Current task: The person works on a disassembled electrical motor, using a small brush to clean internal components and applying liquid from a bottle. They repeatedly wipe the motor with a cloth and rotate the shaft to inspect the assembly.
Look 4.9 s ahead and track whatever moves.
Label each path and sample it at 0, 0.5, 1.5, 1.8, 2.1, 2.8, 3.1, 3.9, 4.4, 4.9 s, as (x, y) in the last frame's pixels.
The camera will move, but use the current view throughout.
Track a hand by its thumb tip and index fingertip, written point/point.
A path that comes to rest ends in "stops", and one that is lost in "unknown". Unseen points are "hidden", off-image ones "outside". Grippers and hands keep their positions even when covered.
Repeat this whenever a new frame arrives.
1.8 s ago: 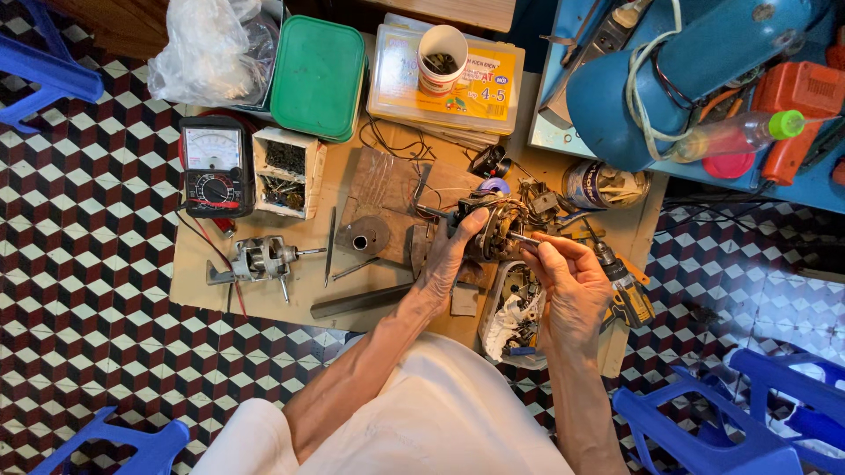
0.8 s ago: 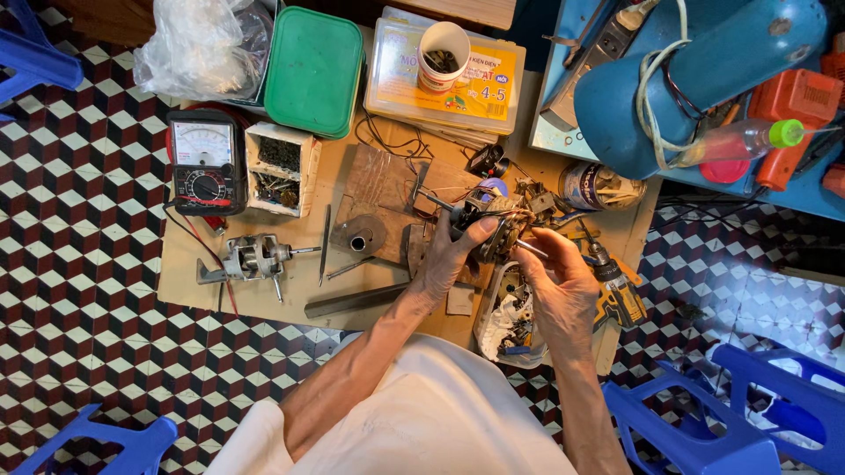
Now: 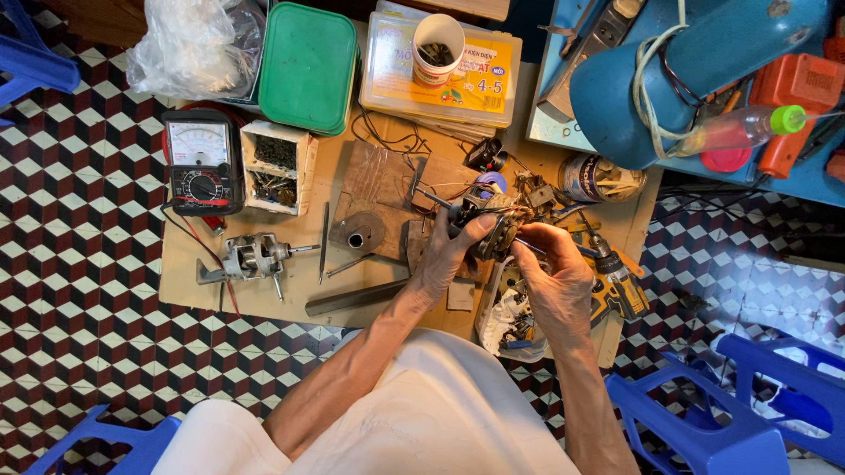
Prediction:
electric motor with exposed windings: (487, 227) (480, 226) (433, 232) (432, 224) (436, 227) (434, 239) (439, 244) (466, 254) stops
white cloth: (502, 318) (502, 318) (502, 318) (502, 318) (502, 318) (499, 319) (541, 332) (513, 258) (518, 263) (518, 255)
left hand: (485, 225)/(476, 208) (472, 220)/(465, 200) (413, 218)/(426, 225) (411, 211)/(427, 221) (411, 212)/(431, 226) (412, 221)/(435, 232) (422, 226)/(441, 237) (465, 237)/(453, 240) (476, 243)/(464, 231) (470, 247)/(456, 227)
right hand: (515, 249)/(523, 230) (528, 253)/(539, 234) (539, 149)/(546, 130) (577, 178)/(578, 164) (590, 234)/(589, 225) (482, 331)/(490, 325) (532, 325)/(534, 321) (499, 286)/(497, 273) (496, 271)/(498, 264) (492, 277)/(501, 265)

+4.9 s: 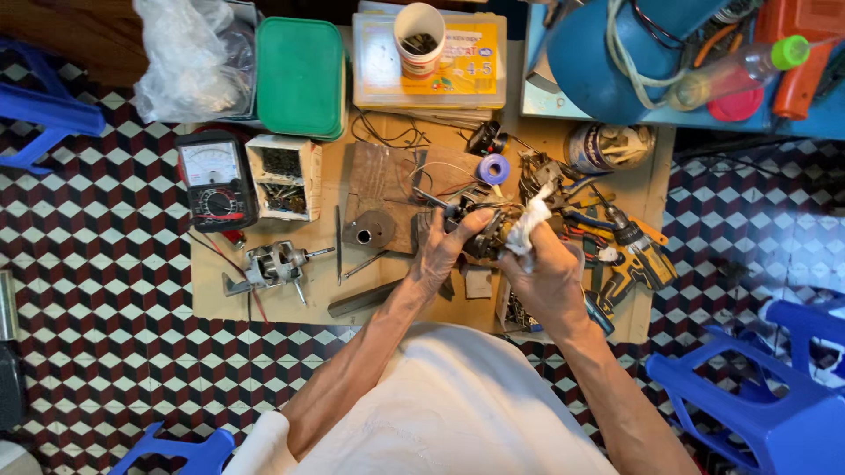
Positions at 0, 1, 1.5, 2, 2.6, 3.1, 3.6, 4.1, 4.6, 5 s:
electric motor with exposed windings: (483, 228) (511, 229) (509, 231) (508, 236) (509, 245) (511, 244) (502, 239) (438, 246) (401, 264) (405, 262)
white cloth: (528, 222) (568, 244) (559, 247) (557, 256) (555, 265) (565, 255) (601, 285) (539, 291) stops
left hand: (482, 221)/(469, 204) (472, 180)/(482, 187) (466, 187)/(482, 194) (469, 198)/(480, 200) (479, 204)/(488, 217) (496, 226)/(492, 213) (484, 222)/(480, 208) (403, 222)/(434, 220) (356, 243)/(413, 225) (362, 240)/(414, 224)
right hand: (509, 249)/(517, 236) (540, 261)/(552, 245) (532, 265)/(546, 256) (532, 270)/(546, 266) (527, 289)/(543, 270) (547, 275)/(550, 261) (596, 292)/(603, 276) (551, 227)/(555, 224) (516, 144)/(518, 137) (516, 141)/(515, 134)

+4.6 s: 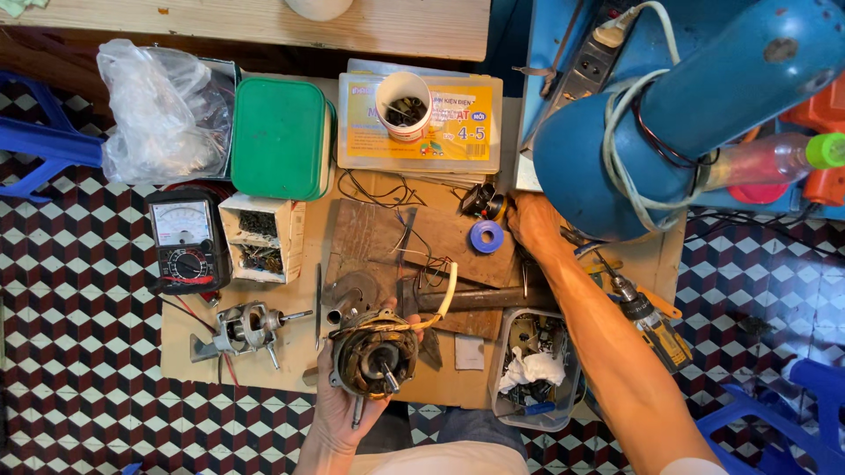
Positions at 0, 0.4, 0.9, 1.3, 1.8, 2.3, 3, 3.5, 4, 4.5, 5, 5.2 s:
electric motor with exposed windings: (374, 356) (380, 351) (388, 345) (427, 306) (467, 311) (474, 313) (473, 318) (472, 321) (475, 321) (473, 325) (475, 325) (459, 319)
left hand: (326, 336)/(392, 308) (334, 329)/(394, 304) (349, 321)/(399, 304) (391, 295)/(419, 281) (436, 302)/(457, 289) (445, 304)/(464, 292) (451, 309)/(467, 293) (448, 316)/(466, 298) (452, 311)/(469, 297) (456, 314)/(474, 300) (461, 315)/(474, 301) (436, 308)/(457, 297)
right hand: (511, 209)/(513, 201) (511, 206)/(511, 199) (513, 214)/(520, 206) (529, 301)/(528, 287) (533, 338)/(531, 322) (538, 344)/(542, 329) (541, 350)/(542, 332) (527, 348)/(530, 333) (521, 346)/(534, 321) (509, 351)/(522, 324) (510, 347)/(518, 334) (564, 346)/(569, 327)

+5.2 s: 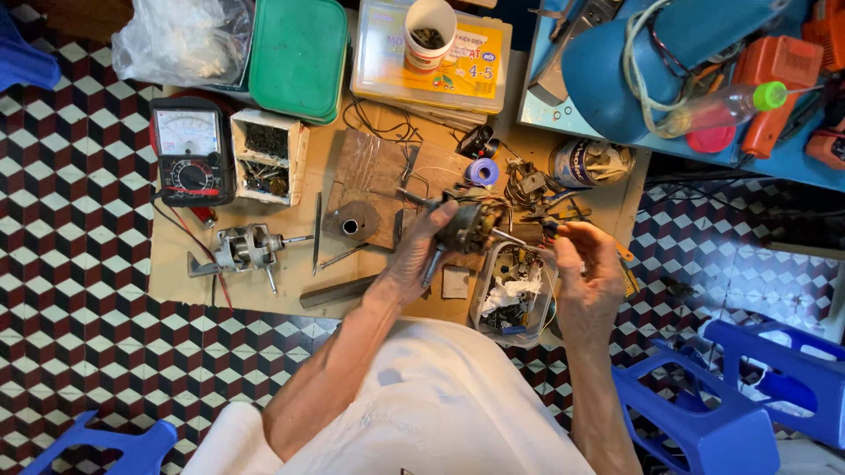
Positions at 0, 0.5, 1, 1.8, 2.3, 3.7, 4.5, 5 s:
electric motor with exposed windings: (466, 224) (377, 187) (377, 198) (450, 210) (459, 212) (420, 195) (450, 195) (452, 196)
clear bottle with green cap: (718, 111) (718, 111) (718, 111) (718, 111) (718, 111) (718, 111) (514, 287) (490, 279)
round metal motor end cover: (527, 183) (527, 183) (521, 183) (576, 217) (540, 232) (472, 252) stops
left hand: (450, 208)/(462, 209) (323, 168)/(376, 158) (329, 179)/(373, 169) (414, 188)/(448, 188) (435, 198)/(454, 196) (386, 179)/(414, 177) (439, 186)/(438, 183) (444, 190)/(441, 188)
right hand: (562, 243)/(566, 230) (531, 216)/(557, 200) (502, 196)/(536, 171) (538, 241)/(618, 204) (551, 253)/(551, 222) (600, 213)/(624, 204) (505, 288)/(504, 280) (476, 283)/(475, 293)

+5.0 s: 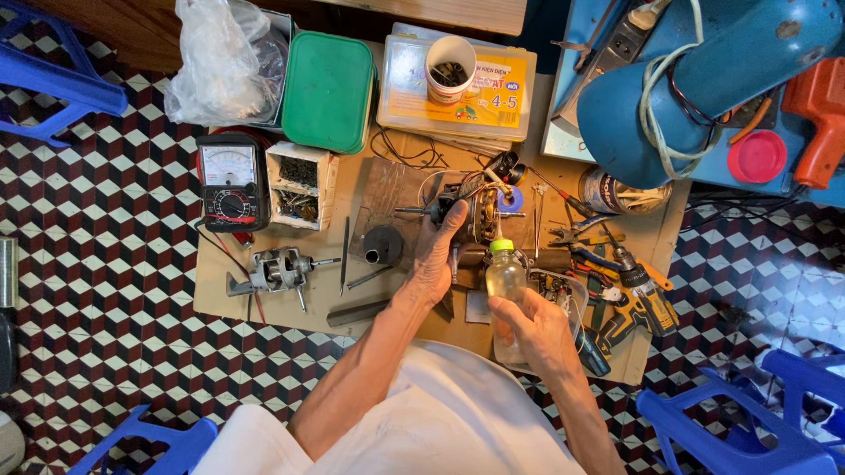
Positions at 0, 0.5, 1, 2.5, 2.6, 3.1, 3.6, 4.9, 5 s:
electric motor with exposed windings: (471, 212) (470, 211) (470, 211) (441, 210) (434, 218) (440, 223) (468, 231) (484, 227) (485, 229)
clear bottle with green cap: (507, 298) (505, 296) (509, 297) (762, 151) (756, 148) (759, 140) stops
round metal motor end cover: (498, 265) (498, 265) (498, 265) (498, 265) (498, 265) (499, 264) (543, 244) stops
left hand: (461, 207)/(462, 204) (462, 209)/(459, 205) (460, 209)/(458, 205) (419, 211)/(427, 200) (414, 216)/(422, 208) (419, 218)/(424, 214) (459, 228)/(457, 217) (509, 239)/(486, 205) (514, 239)/(490, 206)
right hand: (495, 301)/(496, 310) (495, 299)/(496, 313) (499, 301)/(496, 307) (720, 142)/(740, 143) (702, 149)/(734, 147) (483, 282)/(522, 240) (569, 258)/(547, 226) (581, 255)/(547, 230) (583, 256)/(549, 231)

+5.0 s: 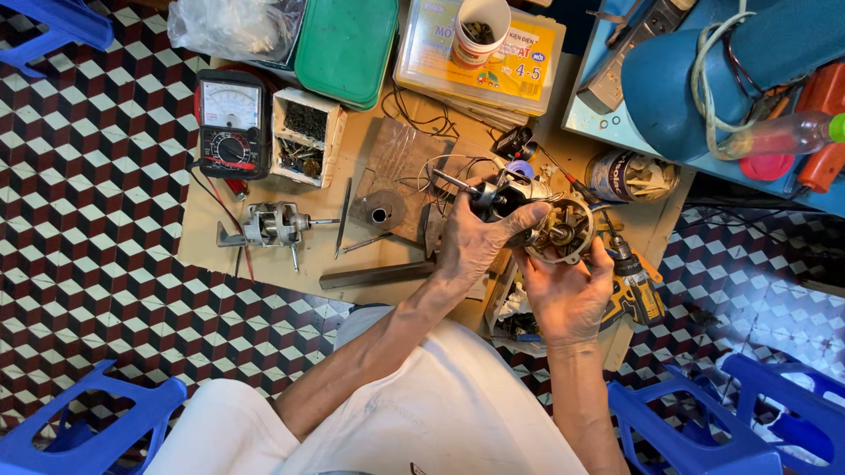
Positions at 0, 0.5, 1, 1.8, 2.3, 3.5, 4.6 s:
electric motor with exposed windings: (504, 201) (506, 213) (479, 220) (487, 217) (492, 216) (484, 218) (499, 214)
round metal motor end cover: (560, 230) (550, 226) (509, 229) (524, 221) (526, 225) (526, 226) (536, 233)
left hand: (537, 213)/(510, 179) (508, 207)/(504, 197) (456, 188)/(486, 203) (465, 193)/(494, 203) (490, 204)/(496, 207) (491, 223)/(494, 210) (514, 238)/(485, 172)
right hand: (600, 239)/(565, 212) (545, 234)/(558, 216) (560, 230)/(528, 222) (506, 249)/(550, 215) (509, 246)/(532, 218) (497, 252)/(545, 213) (547, 249)/(529, 255)

